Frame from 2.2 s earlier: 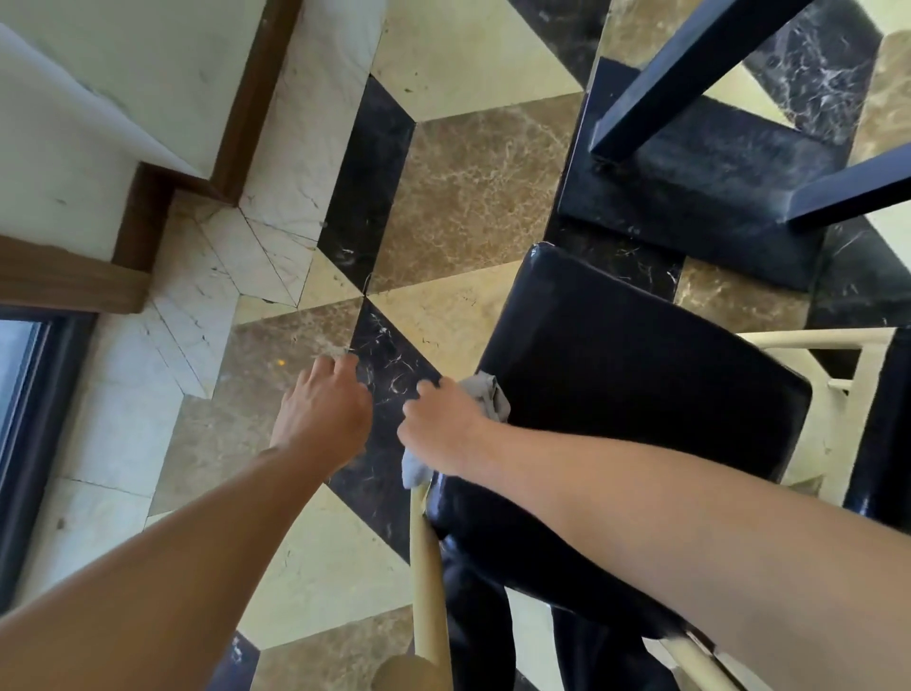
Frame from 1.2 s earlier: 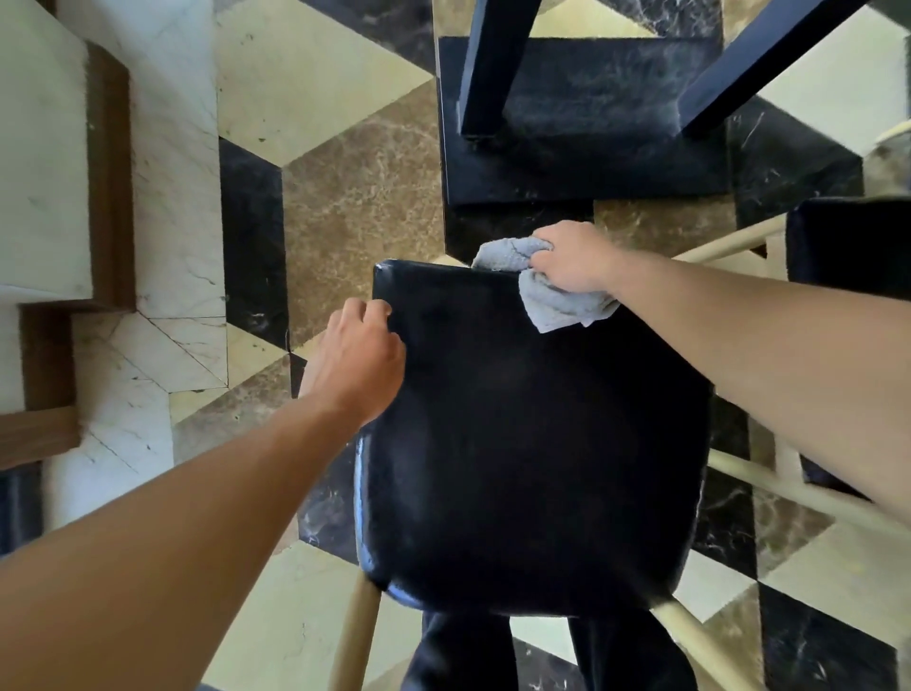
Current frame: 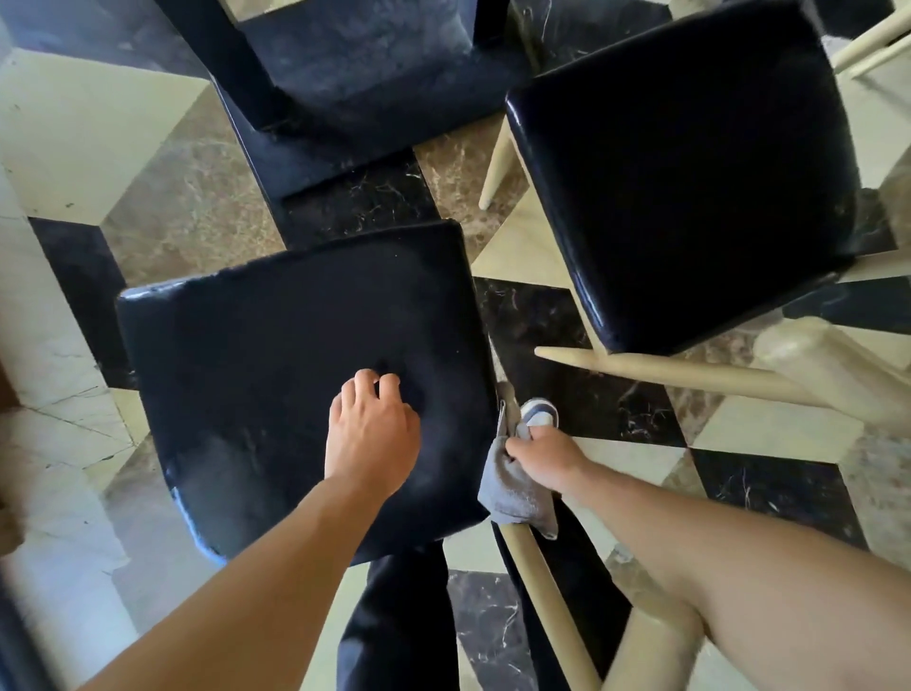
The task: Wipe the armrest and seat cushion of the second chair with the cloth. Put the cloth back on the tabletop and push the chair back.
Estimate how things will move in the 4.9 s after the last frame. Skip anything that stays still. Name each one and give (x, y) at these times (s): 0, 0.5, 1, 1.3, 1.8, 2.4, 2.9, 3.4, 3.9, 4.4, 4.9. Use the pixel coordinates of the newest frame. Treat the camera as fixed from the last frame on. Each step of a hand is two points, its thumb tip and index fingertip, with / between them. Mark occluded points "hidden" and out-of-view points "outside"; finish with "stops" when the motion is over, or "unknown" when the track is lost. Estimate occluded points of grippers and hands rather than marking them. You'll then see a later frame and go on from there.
gray cloth: (512, 477) (519, 416) (499, 231) outside hidden outside outside stops
wooden chair with black seat: (313, 392) (313, 392) (313, 392) (313, 392) (313, 392) (313, 392) (313, 392) (313, 392) (345, 419) (349, 406) (350, 409)
left hand: (399, 403)/(389, 380) (439, 420)/(426, 400) (383, 302)/(323, 251) unknown
right hand: (509, 440)/(515, 451) (529, 387)/(523, 391) (527, 133)/(529, 147) unknown

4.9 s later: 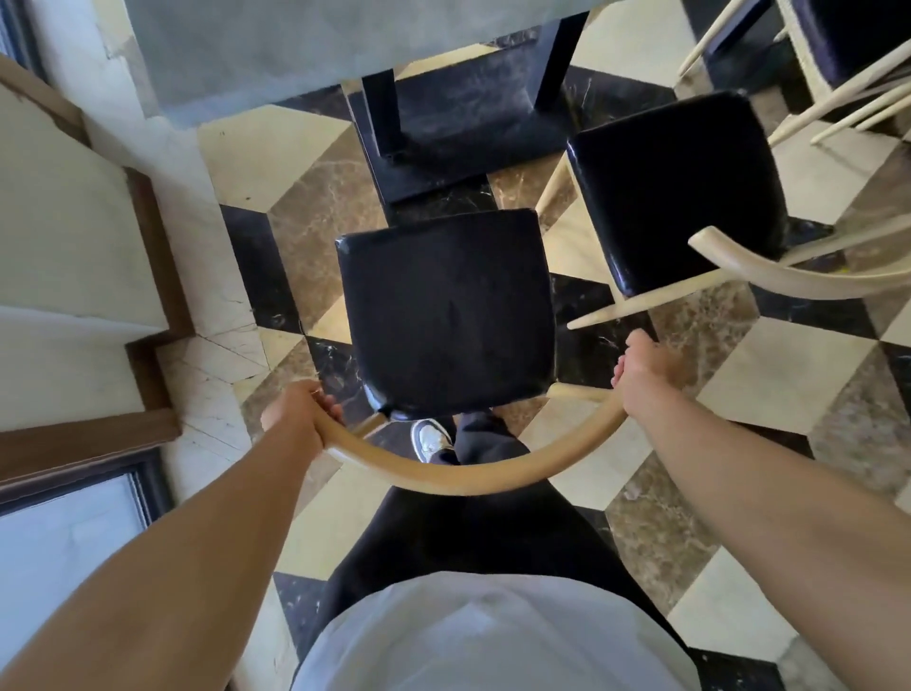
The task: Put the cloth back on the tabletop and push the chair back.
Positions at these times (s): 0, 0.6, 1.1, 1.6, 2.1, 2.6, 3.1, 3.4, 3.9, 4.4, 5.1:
wooden chair with black seat: (450, 322) (423, 271) (411, 213) (400, 195) (397, 193) (393, 178) (414, 158) stops
left hand: (322, 393)/(321, 395) (234, 290)/(272, 311) (176, 147)/(241, 172) (153, 111)/(218, 128) (182, 129)/(222, 135) (191, 125)/(221, 151) (436, 189)/(438, 216) (673, 171)/(652, 200) (820, 125)/(816, 152) (731, 149)/(708, 176) (693, 231)/(692, 240)
right hand: (630, 341)/(623, 356) (612, 229)/(608, 247) (588, 63)/(565, 105) (565, 19)/(533, 52) (563, 5)/(527, 41) (566, 45)/(549, 85) (669, 196)/(648, 203) (847, 232)/(822, 233) outside outside outside

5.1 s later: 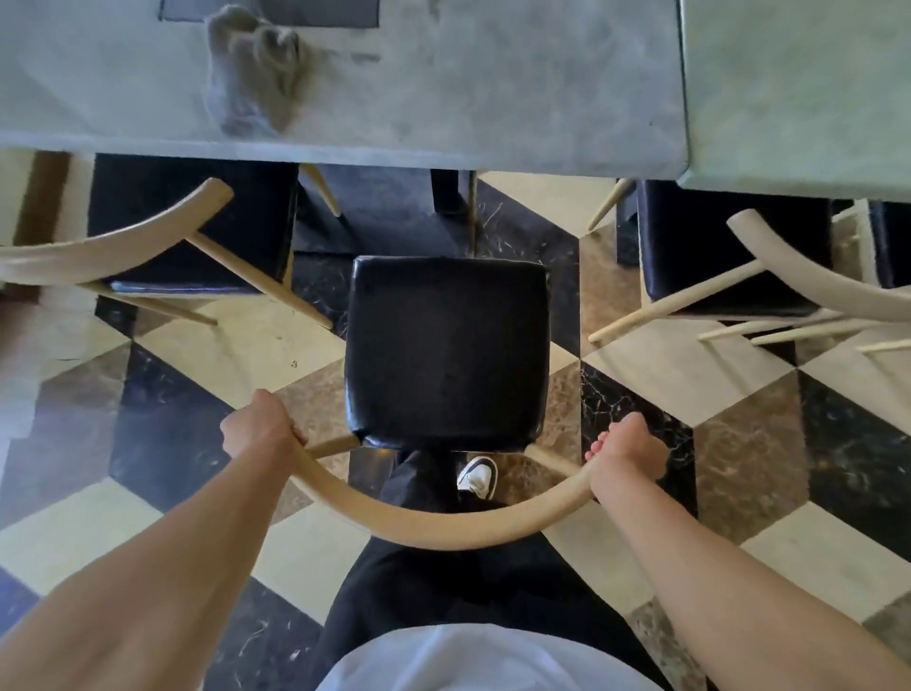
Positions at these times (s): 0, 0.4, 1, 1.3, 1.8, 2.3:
wooden chair with black seat: (447, 356) (455, 308) (446, 269) (444, 269) (446, 267) (446, 261)
left hand: (262, 407)/(283, 413) (239, 289)/(285, 318) (233, 166)/(287, 196) (246, 155)/(287, 177) (251, 151)/(293, 176) (270, 166)/(284, 203)
right hand: (628, 429)/(607, 432) (633, 362)/(616, 361) (636, 200)/(605, 216) (630, 179)/(599, 195) (630, 175)/(602, 192) (620, 190)/(605, 212)

